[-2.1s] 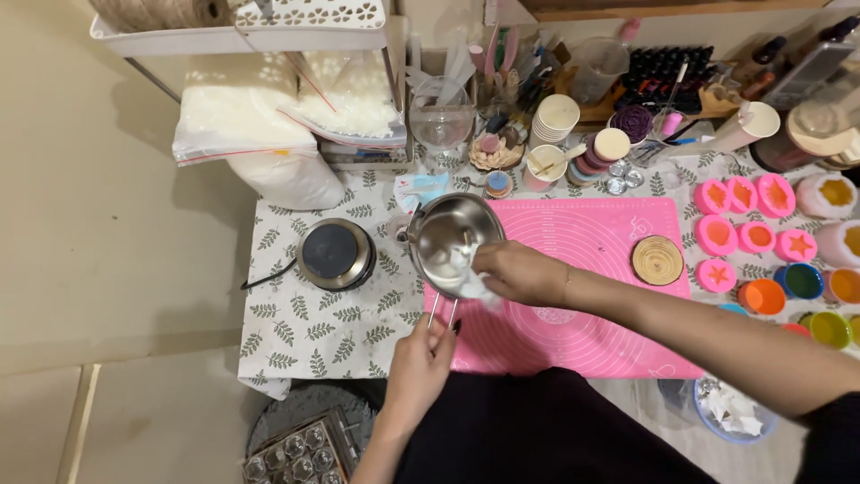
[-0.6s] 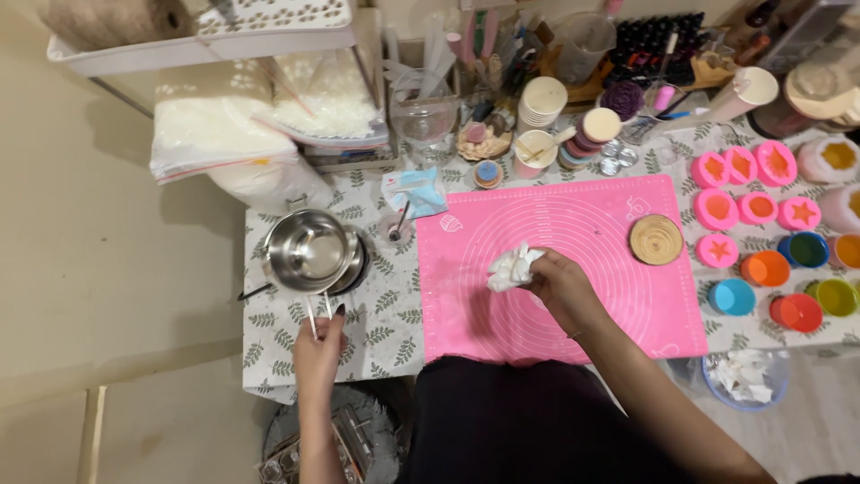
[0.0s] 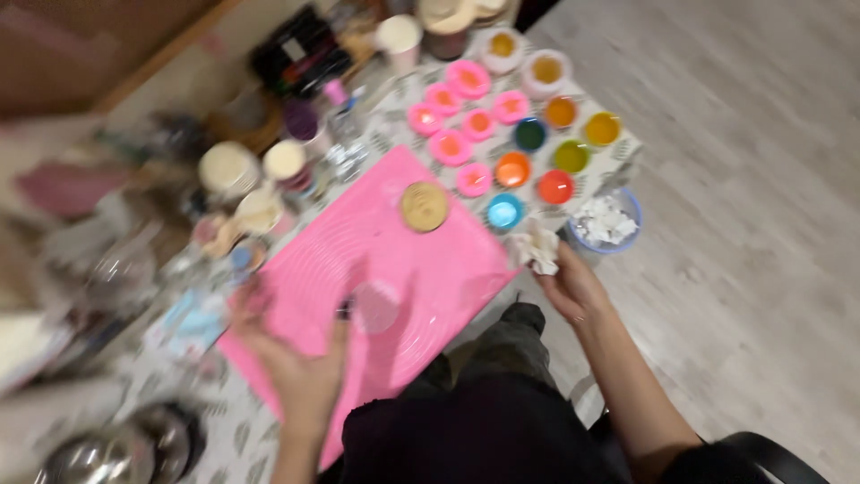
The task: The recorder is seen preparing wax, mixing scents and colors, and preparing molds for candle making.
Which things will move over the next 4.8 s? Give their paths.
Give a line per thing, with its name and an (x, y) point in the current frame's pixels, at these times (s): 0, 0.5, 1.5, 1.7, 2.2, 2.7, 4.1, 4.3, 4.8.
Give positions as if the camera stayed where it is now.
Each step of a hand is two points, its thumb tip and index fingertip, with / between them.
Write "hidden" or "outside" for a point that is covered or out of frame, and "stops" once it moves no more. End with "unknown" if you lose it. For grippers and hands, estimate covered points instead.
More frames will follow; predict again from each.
purple wax disc: hidden hidden hidden hidden (533, 65) (528, 95) (244, 242) (261, 247) (255, 250)
cream wax disc: (284, 160) (284, 160) (284, 160) (284, 160) (284, 160) (546, 65) (380, 232) (387, 243) (396, 243)
left hand: (343, 316)/(244, 289) (488, 318)/(449, 274) (515, 284)/(513, 275) (502, 282)/(492, 254) (431, 306)/(419, 281) (433, 269)/(398, 242) (243, 252)/(232, 233) (250, 249)/(242, 232) (238, 233)/(239, 223)
right hand: (550, 239)/(532, 228) (534, 256)/(534, 252) (567, 334)/(563, 332) (566, 312)/(556, 312) (546, 85)/(550, 28) (527, 114)/(533, 73) (408, 226)/(403, 226) (417, 235)/(414, 234) (424, 235)/(426, 236)

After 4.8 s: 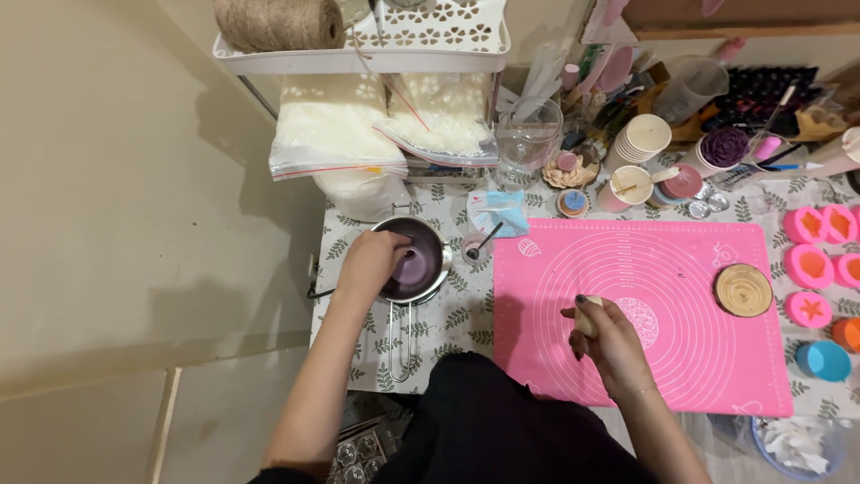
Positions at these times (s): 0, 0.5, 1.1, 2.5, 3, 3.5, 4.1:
cream wax disc: (587, 316) (719, 208) (676, 196) hidden hidden (681, 167) (681, 167)
cardboard tray of small glasses: (360, 457) (360, 457) (360, 457) (358, 469) (361, 467) (529, 398) (608, 300)
small clear faceted glass: hidden hidden hidden (322, 467) (320, 465) (469, 369) (545, 270)
left hand: (406, 250)/(407, 240) (429, 309)/(410, 269) (386, 422)/(367, 412) outside outside unknown
right hand: (587, 304)/(582, 303) (694, 223)/(726, 187) (660, 210)/(686, 176) (408, 463)/(410, 456) (416, 460)/(422, 458) (596, 384)/(594, 387) (681, 297)/(673, 311)

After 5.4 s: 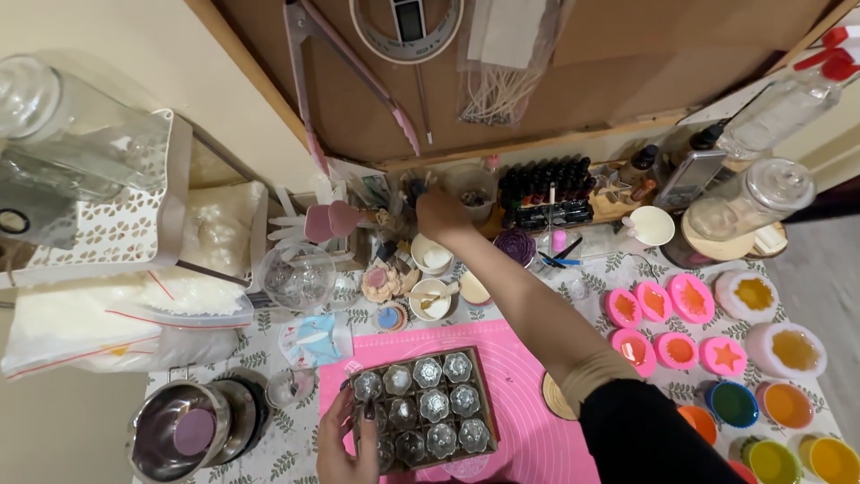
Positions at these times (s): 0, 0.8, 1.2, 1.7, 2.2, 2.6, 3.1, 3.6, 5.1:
small clear faceted glass: (367, 386) (367, 386) (367, 386) (367, 386) (367, 386) (367, 386) (367, 383) (371, 379) (286, 483)
yellow and white lighter: hidden hidden hidden hidden hidden hidden hidden (422, 223) outside
left hand: (368, 418)/(344, 391) (379, 403)/(361, 379) (392, 408)/(370, 377) (384, 421)/(361, 391) (346, 434)/(325, 413) (375, 408)/(354, 384) (377, 397)/(351, 372) (378, 391)/(347, 352) outside/(298, 449)
right hand: (426, 214)/(425, 209) (429, 227)/(421, 209) (463, 215)/(454, 205) (434, 203)/(432, 197) (433, 206)/(435, 205) (432, 212)/(435, 210) (432, 216)/(431, 215) (437, 225)/(434, 215) (368, 476)/(354, 459)

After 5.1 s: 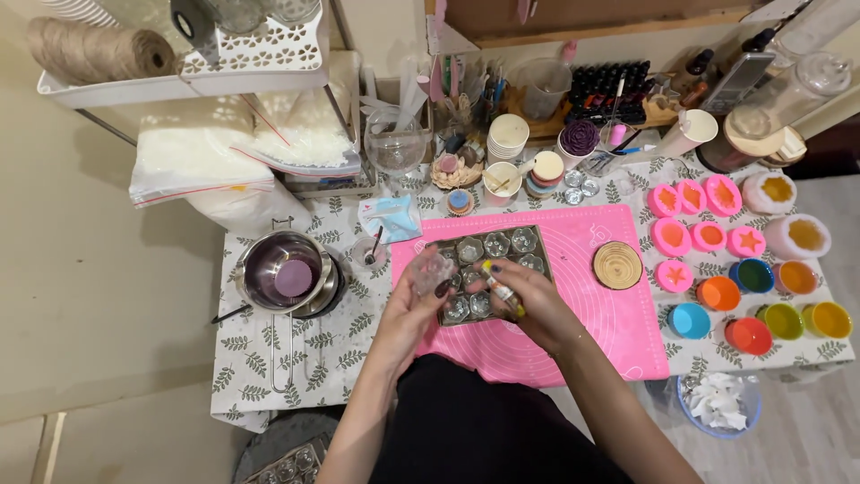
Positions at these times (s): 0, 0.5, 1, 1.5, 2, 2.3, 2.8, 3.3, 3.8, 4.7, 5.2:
small clear faceted glass: (430, 272) (435, 276) (455, 273) (464, 269) (458, 262) (459, 261) (450, 262) (442, 265) (447, 264) (380, 286) (323, 293)
yellow and white lighter: (504, 290) (508, 295) (510, 304) (504, 289) (502, 279) (494, 278) hidden hidden hidden (567, 275) (567, 275)
left hand: (441, 289)/(435, 250) (416, 279)/(435, 258) (439, 283)/(454, 264) (450, 281)/(463, 258) (441, 276)/(454, 264) (443, 277)/(451, 259) (433, 276)/(449, 262) (422, 272)/(452, 265) (425, 270)/(454, 262) (360, 302)/(383, 290) (296, 311)/(329, 294)
right hand: (499, 270)/(479, 265) (518, 266)/(497, 297) (511, 277)/(498, 309) (512, 272)/(500, 279) (509, 263)/(496, 272) (502, 263)/(490, 272) (500, 256)/(491, 269) (501, 250)/(492, 267) (511, 245)/(498, 255) (448, 235)/(446, 223) (400, 213)/(402, 213)

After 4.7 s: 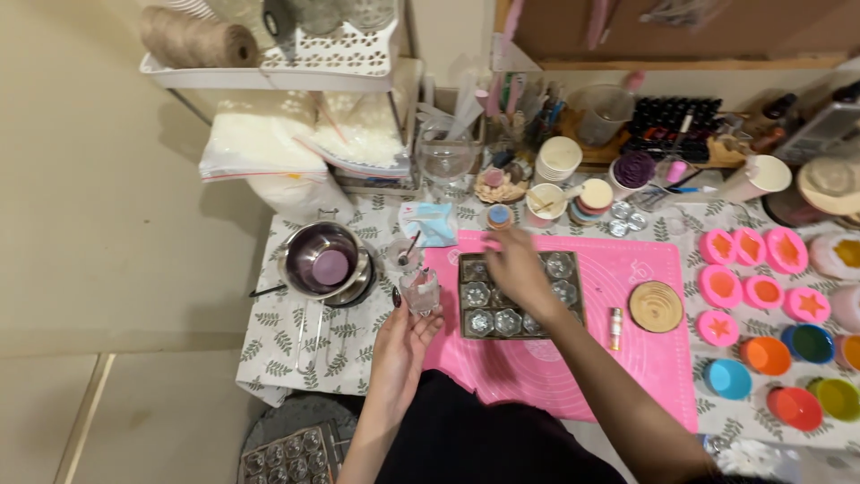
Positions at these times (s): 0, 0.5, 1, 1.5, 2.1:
small clear faceted glass: (421, 292) (365, 289) (367, 277) (376, 281) (393, 291)
left hand: (401, 304)/(424, 297) (340, 303)/(372, 291) (341, 291)/(372, 278) (352, 292)/(382, 280) (370, 299)/(394, 285)
right hand: (493, 252)/(492, 240) (445, 222)/(446, 222) (445, 230)/(447, 225) (449, 214)/(456, 215) (462, 215)/(466, 206)

